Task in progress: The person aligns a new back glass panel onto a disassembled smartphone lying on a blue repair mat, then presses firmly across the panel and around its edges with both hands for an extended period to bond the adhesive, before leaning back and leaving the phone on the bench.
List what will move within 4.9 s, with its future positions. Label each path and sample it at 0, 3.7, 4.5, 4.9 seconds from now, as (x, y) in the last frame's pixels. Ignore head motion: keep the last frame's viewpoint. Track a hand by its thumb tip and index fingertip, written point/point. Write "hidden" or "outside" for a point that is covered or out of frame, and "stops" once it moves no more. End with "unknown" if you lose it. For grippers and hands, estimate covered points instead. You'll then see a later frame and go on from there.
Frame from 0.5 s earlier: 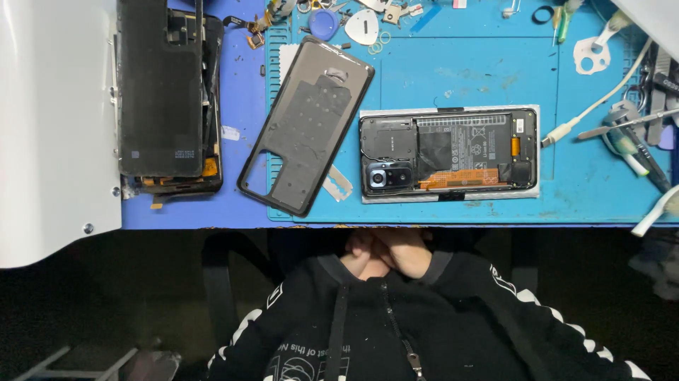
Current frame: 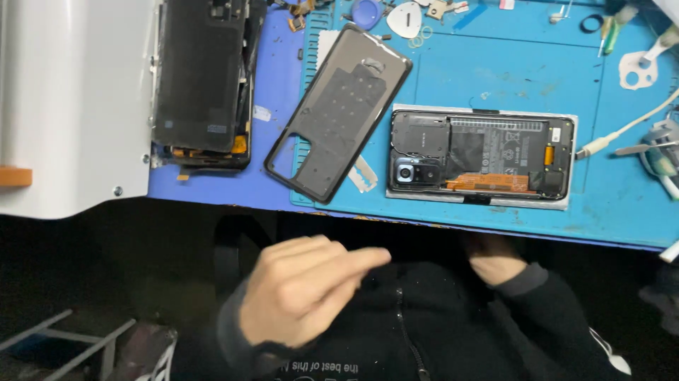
purple phone back glass panel: (338, 114) (601, 164) (543, 143) (521, 166)
left hand: (356, 270)/(373, 240) (340, 235)/(312, 187) (373, 200)/(368, 164) (344, 192)/(366, 166)
right hand: (467, 249)/(462, 235) (611, 228)/(634, 149) (572, 210)/(581, 139) (558, 215)/(555, 143)

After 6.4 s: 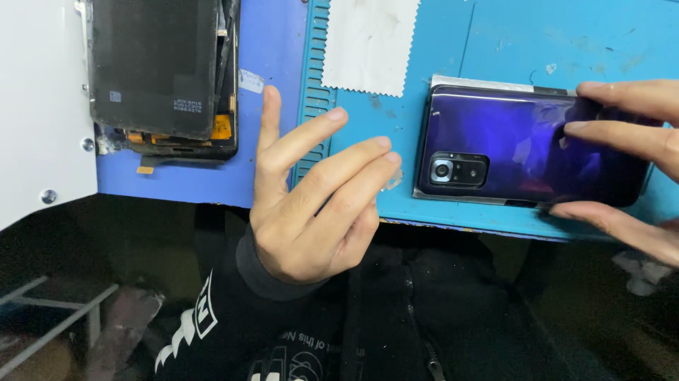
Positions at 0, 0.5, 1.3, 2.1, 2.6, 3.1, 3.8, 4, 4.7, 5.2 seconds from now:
purple phone back glass panel: (537, 147) (536, 147) (533, 145) (531, 158) (529, 153) (525, 153) (528, 150) (529, 144) (537, 129) (539, 123)
left hand: (358, 182)/(391, 159) (356, 184)/(386, 160) (424, 215)/(413, 151) (406, 188)/(409, 159) (414, 195)/(410, 160) (420, 207)/(415, 172) (424, 202)/(426, 158) (456, 198)/(466, 120) (548, 172)/outside (555, 110)/outside
right hand: (565, 211)/(575, 124) (569, 207)/(576, 119) (566, 204)/(570, 119) (558, 215)/(562, 131) (560, 211)/(561, 134) (557, 217)/(552, 140) (564, 208)/(556, 127) (561, 201)/(569, 116) (548, 201)/(635, 77) (554, 189)/(660, 73)

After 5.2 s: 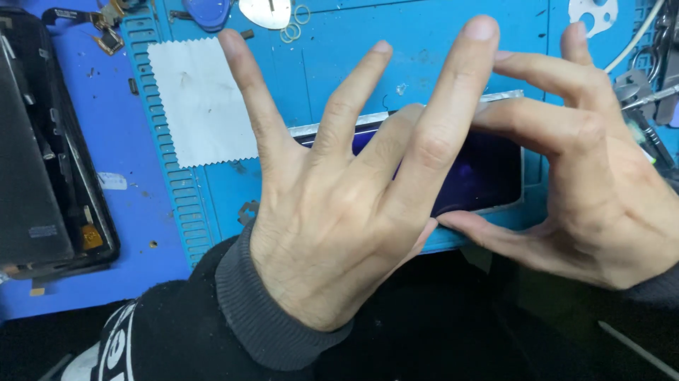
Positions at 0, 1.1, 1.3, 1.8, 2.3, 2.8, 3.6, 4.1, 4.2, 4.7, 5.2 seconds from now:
purple phone back glass panel: (408, 171) (433, 165) (440, 162) (421, 166) (414, 171) (415, 169) (409, 173) (402, 177) (401, 174) (402, 180) (420, 174)
left hand: (422, 154)/(466, 47) (484, 220)/(488, 96) (492, 216)/(495, 100) (492, 212)/(492, 108) (493, 217)/(493, 96) (494, 216)/(490, 91) (489, 222)/(487, 101) (479, 228)/(545, 59) (477, 226)/(550, 51) (423, 243)/(435, 68) (425, 249)/(391, 89)
right hand: (458, 216)/(503, 106) (551, 230)/(543, 196) (538, 215)/(531, 192) (533, 218)/(528, 195) (532, 218)/(528, 194) (528, 220)/(532, 187) (502, 242)/(517, 167) (490, 244)/(510, 163) (490, 256)/(496, 182) (470, 229)/(465, 171) (446, 252)/(425, 179)

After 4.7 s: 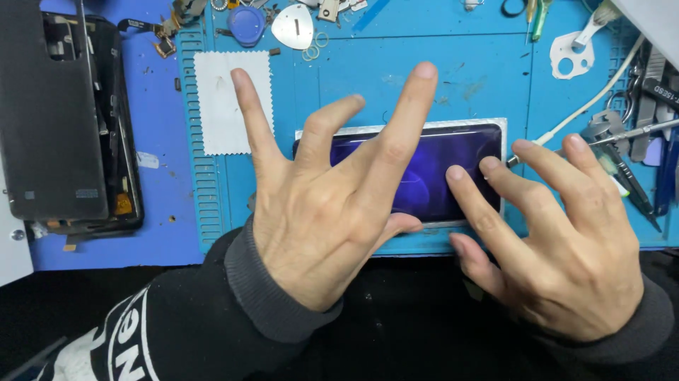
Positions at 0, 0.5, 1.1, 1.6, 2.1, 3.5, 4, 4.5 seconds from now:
purple phone back glass panel: (399, 178) (415, 176) (439, 162) (432, 169) (396, 162) (374, 166) (376, 171) (393, 164)
left hand: (414, 238)/(423, 79) (415, 241)/(388, 90) (411, 219)/(388, 12) (392, 213)/(372, 62) (319, 227)/(238, 86) (317, 252)/(272, 183) (327, 230)/(274, 123) (340, 230)/(307, 138)
right hand: (458, 231)/(455, 176) (435, 250)/(419, 179) (429, 212)/(418, 153) (401, 230)/(388, 167) (383, 223)/(357, 159) (354, 218)/(313, 165) (350, 218)/(314, 165) (396, 218)/(353, 160)

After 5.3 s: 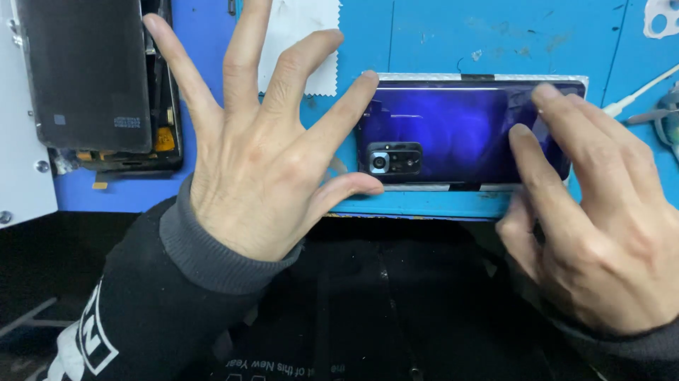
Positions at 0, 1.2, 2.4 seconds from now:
purple phone back glass panel: (469, 132) (474, 137) (467, 146)
left hand: (381, 195)/(364, 91) (323, 206)/(346, 146) (498, 250)/(506, 186)
right hand: (531, 188)/(519, 132) (491, 239)/(433, 173) (511, 249)/(476, 195)

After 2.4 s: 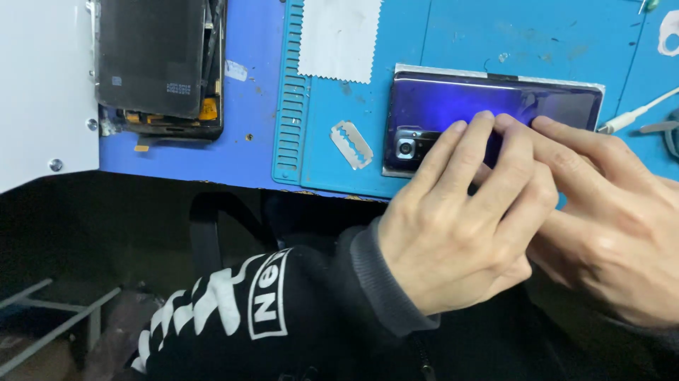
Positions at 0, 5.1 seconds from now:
purple phone back glass panel: (492, 127) (485, 142)
left hand: (518, 224)/(531, 158) (530, 197)/(536, 160)
right hand: (528, 235)/(497, 177) (517, 130)/(476, 89)

